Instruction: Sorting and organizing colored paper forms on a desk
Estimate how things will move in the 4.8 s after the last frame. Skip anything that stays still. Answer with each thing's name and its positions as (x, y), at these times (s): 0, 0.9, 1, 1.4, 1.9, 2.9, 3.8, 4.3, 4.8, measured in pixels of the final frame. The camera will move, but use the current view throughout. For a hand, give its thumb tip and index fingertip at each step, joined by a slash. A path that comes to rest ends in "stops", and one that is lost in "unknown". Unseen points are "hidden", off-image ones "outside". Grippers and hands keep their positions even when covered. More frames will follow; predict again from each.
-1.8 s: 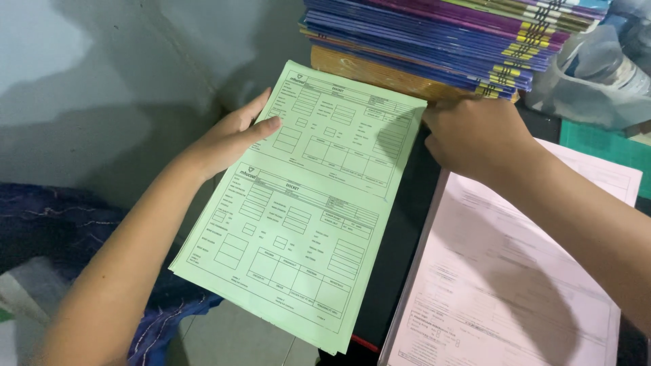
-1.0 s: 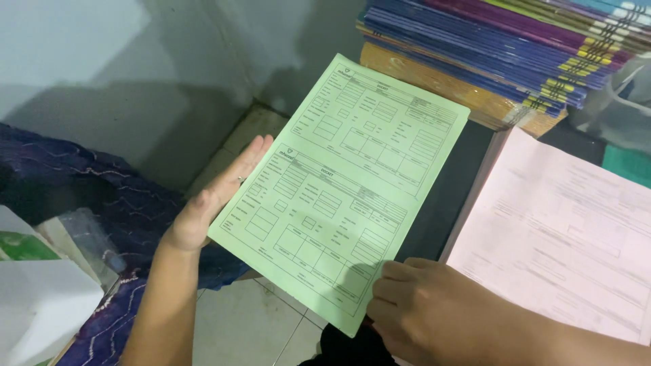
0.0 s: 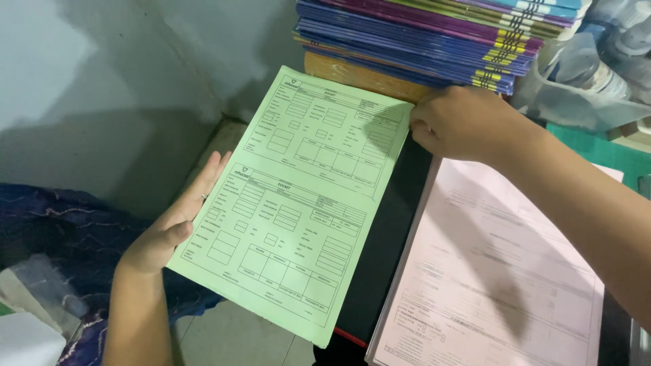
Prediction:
green docket form: (293, 198) (298, 200) (298, 200) (297, 202) (428, 152) stops
right hand: (422, 127)/(428, 134) (385, 273)/(401, 278) (385, 277)/(399, 278) (389, 276)/(406, 282) outside/(574, 336) outside/(565, 360) unknown

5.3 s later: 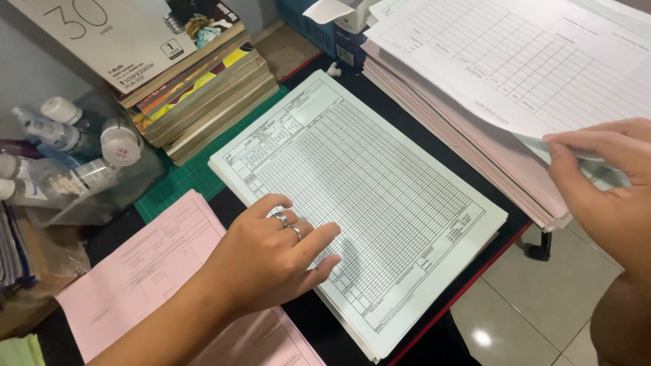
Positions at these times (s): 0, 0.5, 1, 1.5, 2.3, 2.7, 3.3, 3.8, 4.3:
white stock issue note form: (539, 63) (462, 144) (353, 208) (358, 203) (352, 213) stops
left hand: (333, 253)/(324, 235) (308, 272)/(287, 224) (251, 226)/(223, 130) (259, 240)/(236, 119) (266, 234)/(237, 117) (267, 235)/(227, 111) (244, 210)/(210, 159) (240, 213)/(216, 144) (242, 213)/(212, 154)
right hand: (558, 141)/(553, 133) (456, 240)/(450, 225) (335, 287)/(338, 281) (337, 314)/(340, 290) (419, 251)/(416, 182) (423, 267)/(411, 192) (422, 240)/(418, 165) (432, 252)/(411, 169) (425, 248)/(408, 174)

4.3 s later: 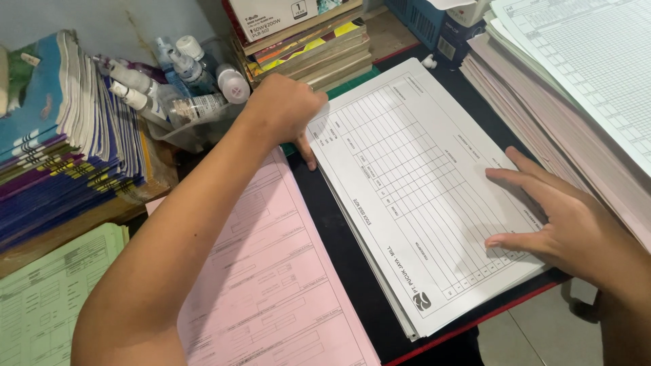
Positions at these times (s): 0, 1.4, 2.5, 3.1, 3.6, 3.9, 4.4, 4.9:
pale blue grid time sheet: (595, 66) outside hidden (469, 151) (449, 167) (434, 183) (425, 189) (425, 190)
left hand: (312, 175)/(300, 115) (338, 191)/(362, 133) (352, 218)/(355, 161) (322, 205)/(309, 89) (321, 186)/(317, 84) (319, 177)/(323, 75) (319, 184)/(340, 70) (320, 184)/(343, 70)
right hand: (488, 249)/(488, 173) outside unknown

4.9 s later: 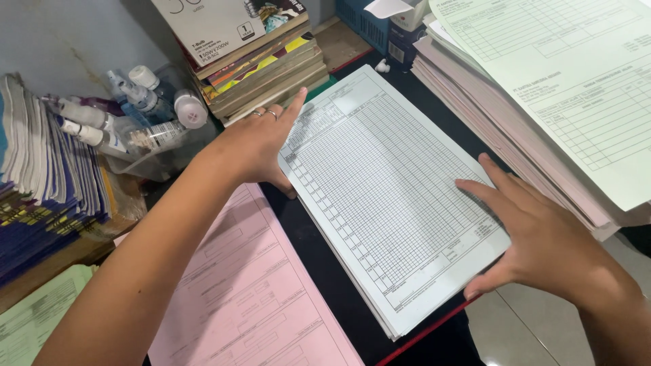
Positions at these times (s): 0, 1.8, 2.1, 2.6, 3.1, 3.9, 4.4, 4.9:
pale blue grid time sheet: (394, 195) (345, 97) stops
green delivery receipt form: (565, 81) (565, 74) (559, 118) (411, 174) (376, 201) (385, 225) stops
left hand: (292, 201)/(301, 87) (291, 198)/(300, 101) (311, 217)/(336, 120) (367, 181)/(357, 154) (321, 210)/(335, 158) (311, 233)/(299, 178) (311, 238)/(303, 183) (311, 237)/(303, 184)
right hand: (467, 303)/(458, 184) (630, 196)/(617, 164) (597, 236)/(593, 214) (429, 299)/(403, 281) (469, 228)/(478, 179) (451, 208)/(448, 191) (456, 203)/(448, 191) (456, 204)/(450, 192)

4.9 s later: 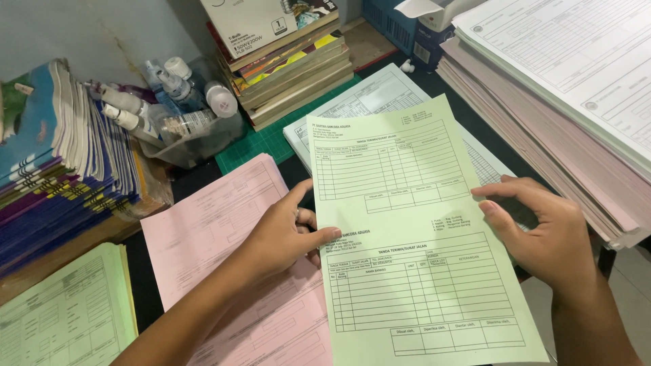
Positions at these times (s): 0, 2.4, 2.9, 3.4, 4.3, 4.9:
green delivery receipt form: (409, 224) outside outside outside outside outside
left hand: (337, 233)/(329, 182) outside outside outside outside outside

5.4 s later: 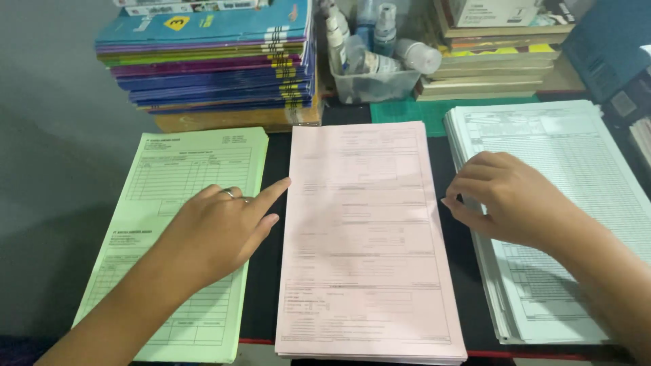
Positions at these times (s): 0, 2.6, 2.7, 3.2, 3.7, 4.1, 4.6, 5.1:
white two-part form with round logos: hidden outside outside (621, 217) (614, 217) (615, 215) (608, 216) (590, 225)
left hand: (270, 225)/(285, 183) (473, 211)/(484, 191) (476, 210)/(487, 191) (468, 209)/(484, 188) (472, 212)/(484, 191) (469, 213)/(482, 191) (469, 213)/(483, 191) (502, 175)/(513, 118)
right hand: (448, 205)/(449, 200) outside (622, 319)/(627, 312) (557, 307)/(563, 301) (551, 305)/(558, 299) (554, 299)/(559, 293) (544, 305)/(555, 293) (597, 345)/outside

